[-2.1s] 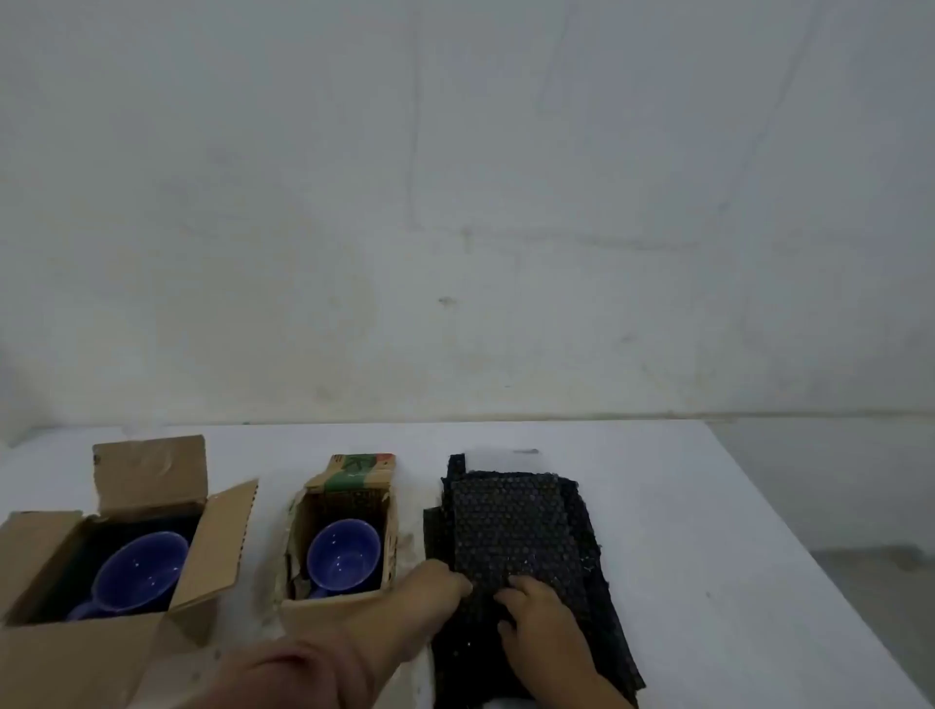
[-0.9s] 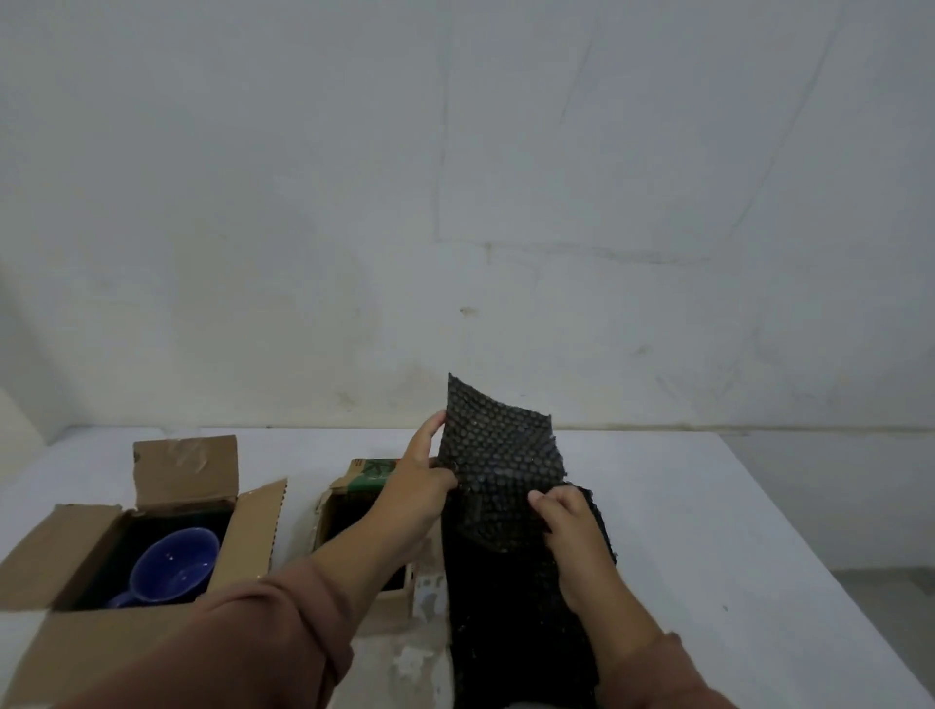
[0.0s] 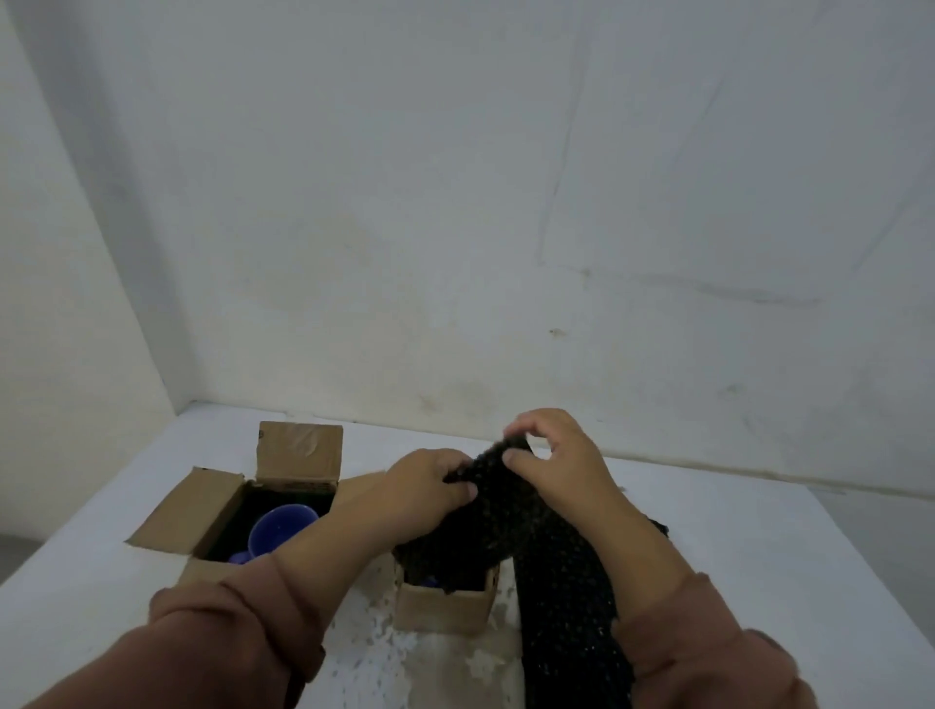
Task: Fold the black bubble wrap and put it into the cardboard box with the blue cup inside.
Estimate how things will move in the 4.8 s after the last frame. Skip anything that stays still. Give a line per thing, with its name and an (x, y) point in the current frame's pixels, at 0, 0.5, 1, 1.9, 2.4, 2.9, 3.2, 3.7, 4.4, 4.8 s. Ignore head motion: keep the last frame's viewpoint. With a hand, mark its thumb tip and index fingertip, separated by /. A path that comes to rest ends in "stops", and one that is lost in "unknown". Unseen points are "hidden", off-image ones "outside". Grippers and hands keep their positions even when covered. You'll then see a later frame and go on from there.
small black bubble wrap sheet: (475, 519) (466, 518) (455, 539) (455, 580) (453, 586) (461, 587) hidden hidden hidden hidden
thick black bubble wrap sheet: (567, 599) (567, 599) (567, 599) (567, 599) (567, 599) (567, 599) (567, 599) (613, 577) (513, 522) (480, 468)
left hand: (479, 479)/(483, 479) (406, 491)/(432, 486) (425, 520)/(432, 496) (423, 574)/(450, 564) (422, 577)/(433, 578) (428, 584)/(431, 586) (502, 580)/(512, 556) (586, 582)/(567, 581) (460, 456)/(470, 416) (437, 472)/(429, 444)
right hand: (502, 450)/(499, 432) (494, 490)/(472, 489) (484, 519)/(459, 496) (471, 568)/(463, 555) (477, 587)/(473, 593) (477, 583)/(457, 587) (574, 624)/(565, 609) (598, 609)/(594, 605) (585, 502)/(588, 460) (527, 437)/(524, 433)

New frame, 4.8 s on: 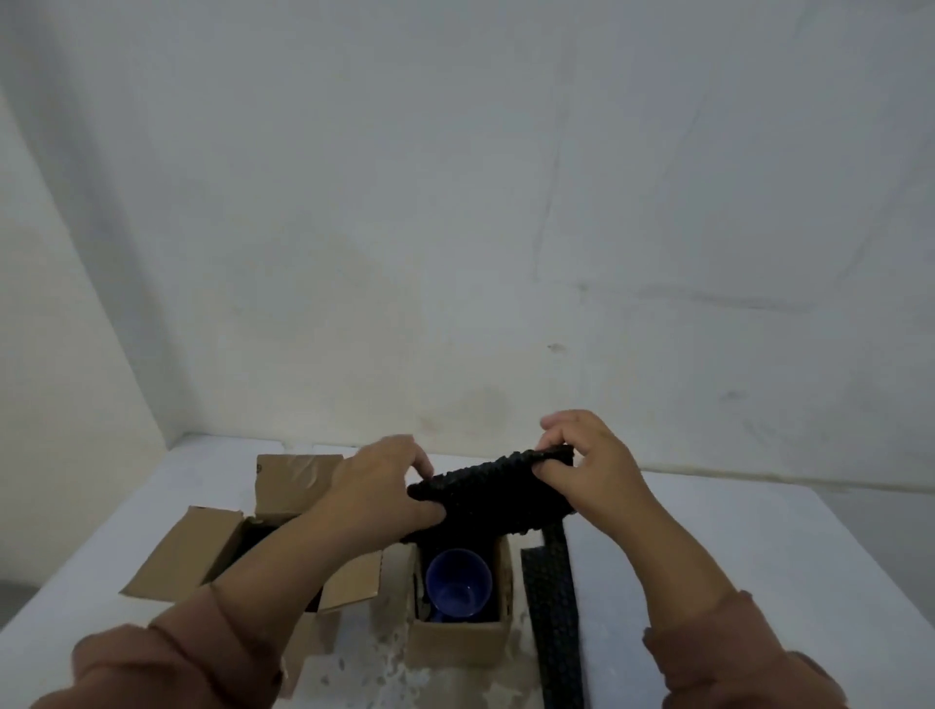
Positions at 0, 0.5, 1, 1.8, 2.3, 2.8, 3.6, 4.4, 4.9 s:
thick black bubble wrap sheet: (489, 497) (432, 493) (435, 532) (462, 513) (463, 537) (462, 541) (460, 539) (462, 543) (456, 536)
white bubble wrap sheet: (609, 621) (609, 621) (609, 621) (609, 621) (609, 621) (609, 621) (609, 621) (609, 621) (628, 583)
left hand: (445, 503)/(436, 474) (406, 475)/(416, 471) (398, 525)/(413, 492) (429, 522)/(434, 506) (446, 534)/(453, 513) (429, 561)/(442, 524) (434, 557)/(441, 542) (447, 581)/(454, 526) (571, 613)/(591, 592)
right hand: (536, 462)/(534, 459) (472, 499)/(465, 484) (509, 496)/(474, 490) (495, 511)/(491, 490) (482, 522)/(470, 496) (484, 541)/(473, 527) (488, 608)/(483, 579) (479, 563)/(470, 537) (585, 640)/(597, 636)

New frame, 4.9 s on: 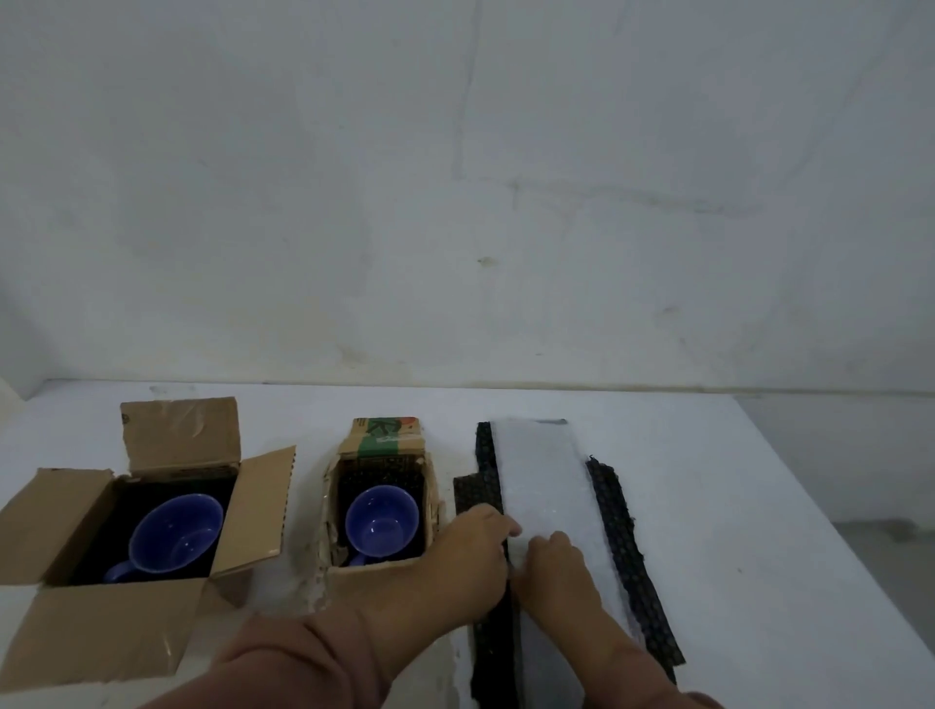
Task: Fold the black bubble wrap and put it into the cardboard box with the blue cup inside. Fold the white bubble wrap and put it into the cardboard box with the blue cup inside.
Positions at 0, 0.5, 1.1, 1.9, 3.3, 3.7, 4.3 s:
white bubble wrap sheet: (548, 526) (544, 552) (438, 442) (341, 439) (361, 514) (356, 510) (363, 508)
left hand: (498, 543)/(520, 518) (523, 489)/(529, 501) (404, 384)/(415, 361) (354, 429)/(379, 376) (355, 522)/(367, 477) (358, 530)/(362, 472) (359, 529)/(373, 468)
right hand: (514, 561)/(527, 555) (516, 505)/(515, 516) (490, 375)/(477, 353) (420, 422)/(407, 377) (417, 483)/(402, 470) (413, 501)/(395, 466) (397, 523)/(385, 464)

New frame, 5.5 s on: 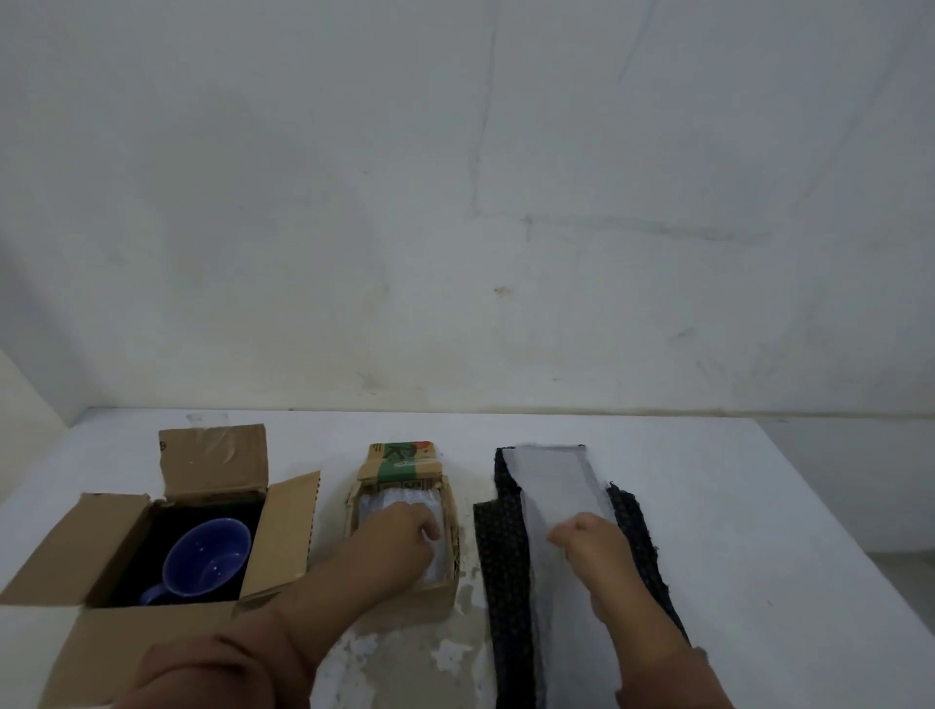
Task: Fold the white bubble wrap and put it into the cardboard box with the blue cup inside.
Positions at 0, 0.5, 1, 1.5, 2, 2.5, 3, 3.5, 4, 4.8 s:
white bubble wrap sheet: (562, 556) (458, 522) (384, 488) (393, 481) (404, 497) (396, 524) (391, 533) (390, 538) (411, 538) (411, 538)
white bubble wrap sheet: hidden (504, 601) (504, 601) (504, 601) (504, 601) (504, 601) (504, 601) (504, 601) (572, 562) (425, 581)
left hand: (432, 537)/(442, 532) (445, 434)/(467, 446) (389, 438)/(392, 400) (391, 448)/(411, 432) (357, 436)/(384, 445) (385, 477)/(380, 446) (372, 544)/(383, 492) (372, 554)/(379, 505) (403, 553)/(428, 502) (426, 450)/(448, 454)
right hand: (552, 535)/(559, 541) (503, 453)/(508, 432) (457, 434)/(444, 392) (450, 389)/(448, 369) (474, 461)/(452, 463) (443, 506)/(418, 492) (423, 528)/(416, 499) (411, 564)/(403, 493) (536, 583)/(546, 590) (508, 468)/(515, 447)

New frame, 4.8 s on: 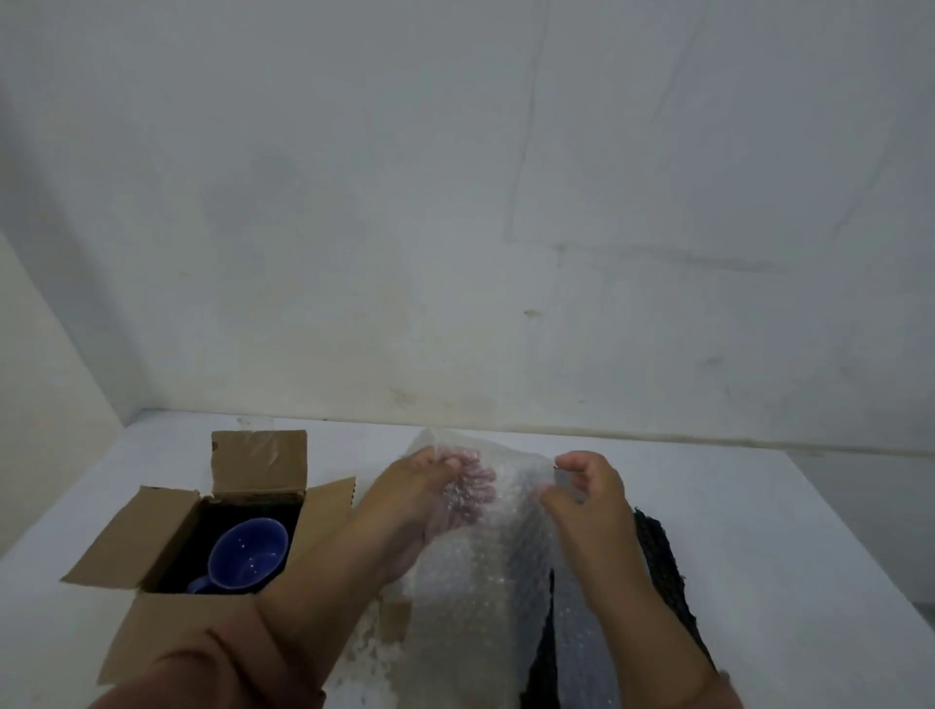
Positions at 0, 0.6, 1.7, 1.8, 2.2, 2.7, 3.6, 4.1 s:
white bubble wrap sheet: (482, 556) (364, 432) (377, 513) (365, 525) (402, 513) (392, 522) (423, 528) (423, 528)
white bubble wrap sheet: (584, 643) (584, 643) (584, 643) (584, 643) (584, 643) (584, 643) (579, 562) (589, 583)
left hand: (459, 460)/(479, 465) (418, 409)/(412, 403) (416, 519)/(423, 506) (429, 519)/(430, 515) (408, 534)/(390, 468) (410, 555)/(416, 506) (396, 553)/(421, 509) (472, 538)/(483, 514)
right hand: (537, 482)/(545, 461) (495, 419)/(503, 422) (495, 518)/(467, 504) (483, 515)/(468, 512) (470, 521)/(459, 511) (455, 556)/(438, 506) (548, 550)/(538, 553) (581, 553)/(596, 572)

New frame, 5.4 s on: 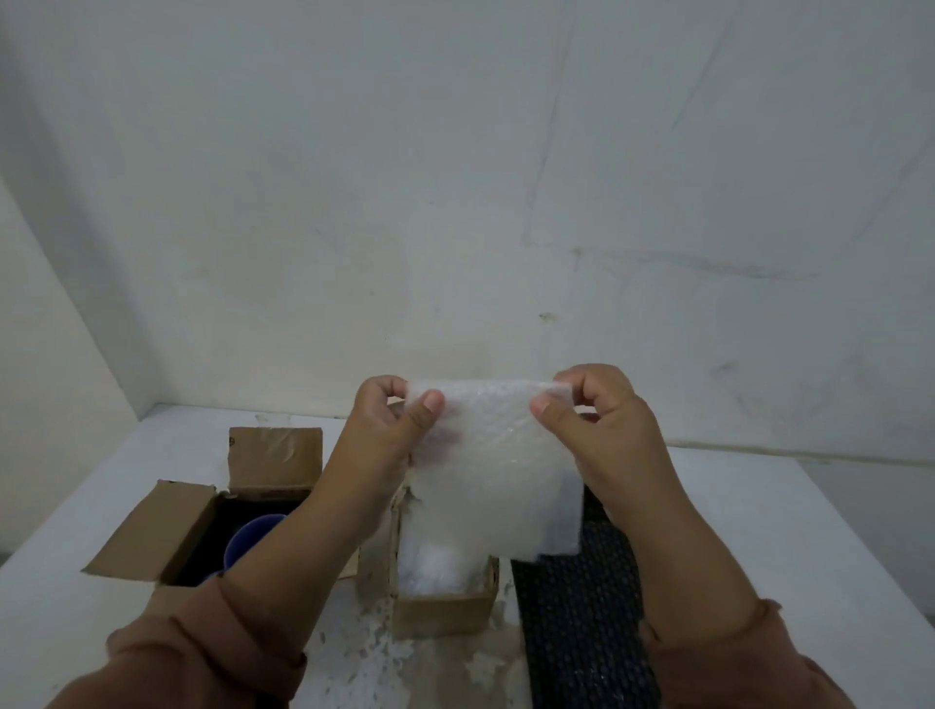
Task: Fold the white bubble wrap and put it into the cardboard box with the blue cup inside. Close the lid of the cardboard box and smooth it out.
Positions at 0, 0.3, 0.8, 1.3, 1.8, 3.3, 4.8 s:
white bubble wrap sheet: (492, 468) (490, 501) (467, 517) (461, 537) (441, 532) (444, 551) (467, 545)
small cardboard box with green-printed lid: (443, 599) (443, 599) (443, 599) (443, 599) (443, 599) (443, 599) (442, 495)
left hand: (452, 390)/(423, 388) (462, 476)/(471, 446) (431, 471)/(446, 468) (437, 511)/(446, 476) (420, 515)/(417, 450) (423, 567)/(449, 489) (444, 564)/(460, 492)
right hand: (532, 395)/(546, 405) (514, 403)/(525, 397) (519, 498)/(510, 491) (478, 519)/(492, 518) (464, 528)/(471, 516) (462, 562)/(448, 497) (475, 475)/(471, 462)

